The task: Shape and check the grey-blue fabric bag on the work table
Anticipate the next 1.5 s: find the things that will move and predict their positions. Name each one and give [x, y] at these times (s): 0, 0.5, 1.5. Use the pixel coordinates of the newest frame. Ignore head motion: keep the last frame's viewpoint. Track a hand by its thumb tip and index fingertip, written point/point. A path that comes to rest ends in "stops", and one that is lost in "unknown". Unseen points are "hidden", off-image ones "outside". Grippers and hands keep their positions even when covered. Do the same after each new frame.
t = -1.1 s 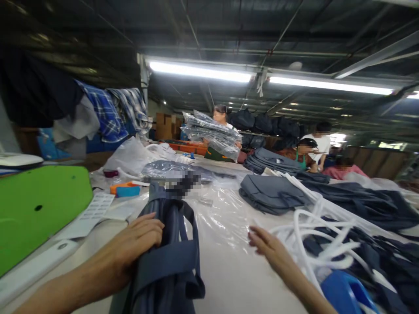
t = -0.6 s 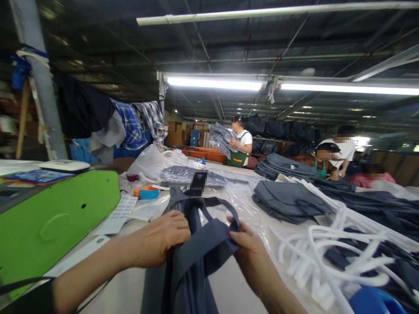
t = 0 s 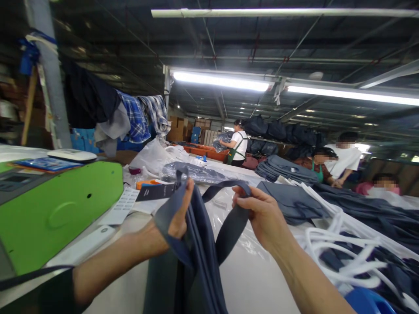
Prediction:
grey-blue fabric bag: [190, 257] [185, 263] [210, 288]
left hand: [185, 217]/[187, 184] [141, 280]/[167, 258] [199, 218]/[206, 214]
right hand: [239, 202]/[235, 191] [234, 199]/[233, 190] [263, 299]/[255, 259]

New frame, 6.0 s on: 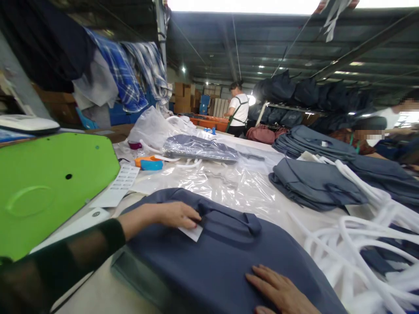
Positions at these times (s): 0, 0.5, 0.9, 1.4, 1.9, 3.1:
grey-blue fabric bag: [219, 257] [212, 265] [199, 257] [191, 261] [205, 276] [208, 279]
left hand: [194, 226]/[202, 220] [138, 257]/[175, 244] [144, 247]/[171, 241] [157, 245]/[170, 231] [247, 281]/[241, 285] [239, 257]/[235, 261]

